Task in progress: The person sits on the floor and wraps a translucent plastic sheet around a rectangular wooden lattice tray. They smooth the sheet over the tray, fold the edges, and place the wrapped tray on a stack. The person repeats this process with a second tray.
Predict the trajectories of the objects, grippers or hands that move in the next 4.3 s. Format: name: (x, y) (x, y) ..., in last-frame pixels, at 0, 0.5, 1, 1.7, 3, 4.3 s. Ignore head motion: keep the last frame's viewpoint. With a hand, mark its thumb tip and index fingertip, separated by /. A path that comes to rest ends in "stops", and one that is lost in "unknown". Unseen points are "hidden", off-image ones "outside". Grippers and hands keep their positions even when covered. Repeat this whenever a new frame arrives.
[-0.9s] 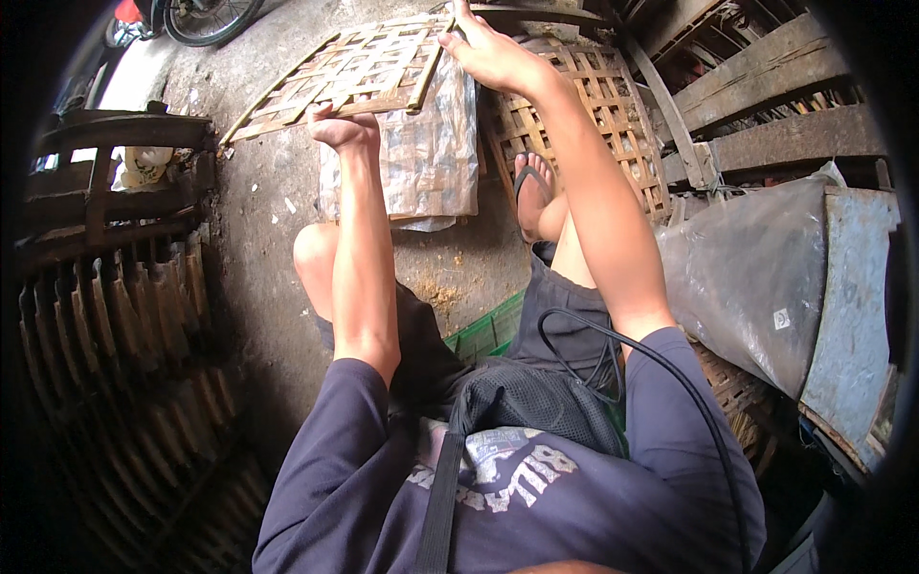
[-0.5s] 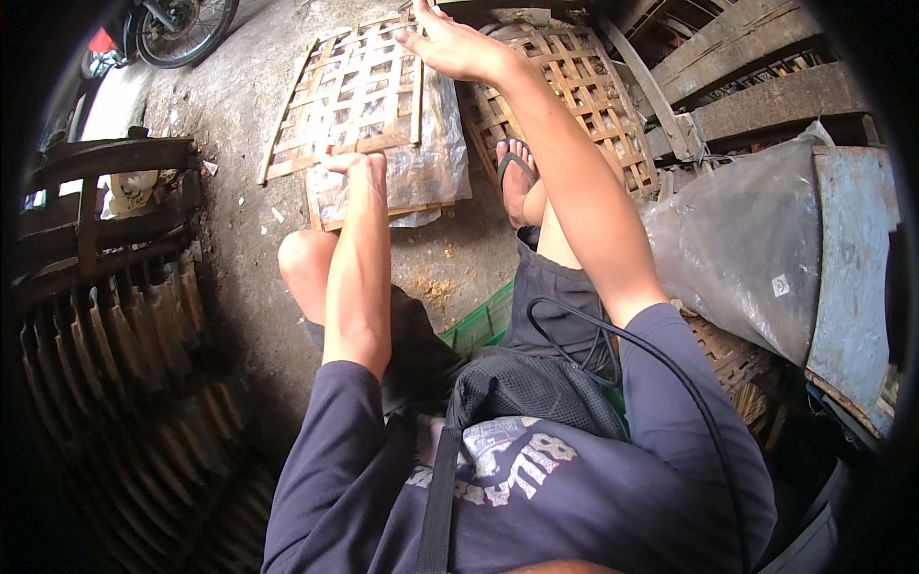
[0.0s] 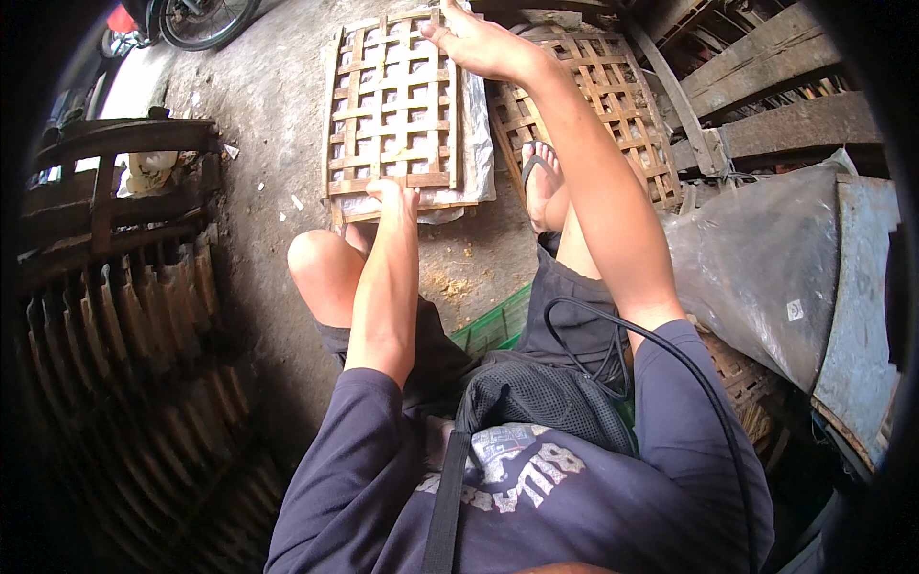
left hand: (369, 146)/(385, 135) (296, 98)/(345, 72) (272, 129)/(277, 112) (233, 148)/(271, 92) (260, 126)/(306, 83) (245, 114)/(300, 65)
right hand: (425, 42)/(432, 8) (299, 157)/(283, 117) (278, 131)/(276, 106) (300, 88)/(323, 66) (314, 66)/(351, 33) (320, 61)/(339, 33)

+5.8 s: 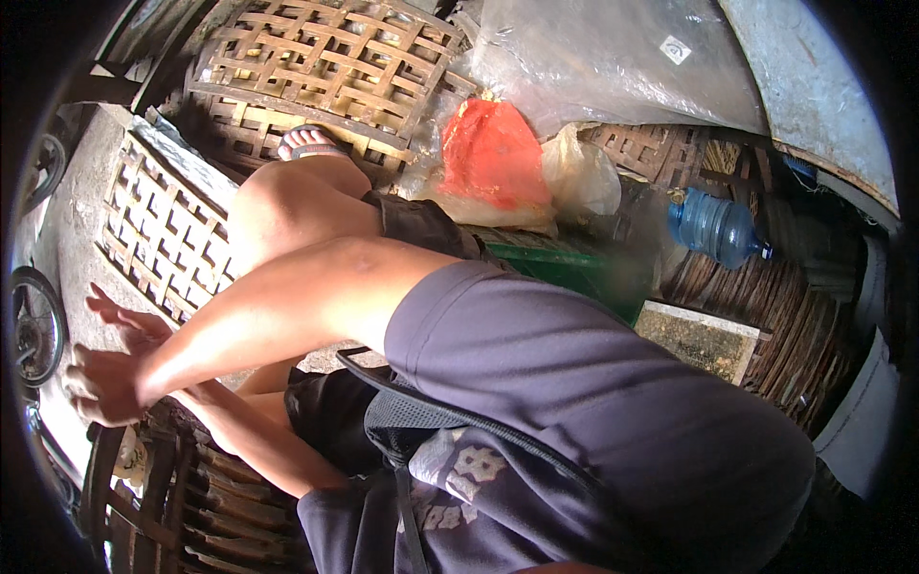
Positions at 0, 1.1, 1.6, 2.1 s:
left hand: (87, 386)/(74, 349) (127, 392)/(110, 363) (126, 376)/(114, 346) (130, 383)/(117, 357)
right hand: (83, 407)/(79, 388) (278, 215)/(284, 222) (241, 254)/(242, 254) (260, 269)/(263, 265)

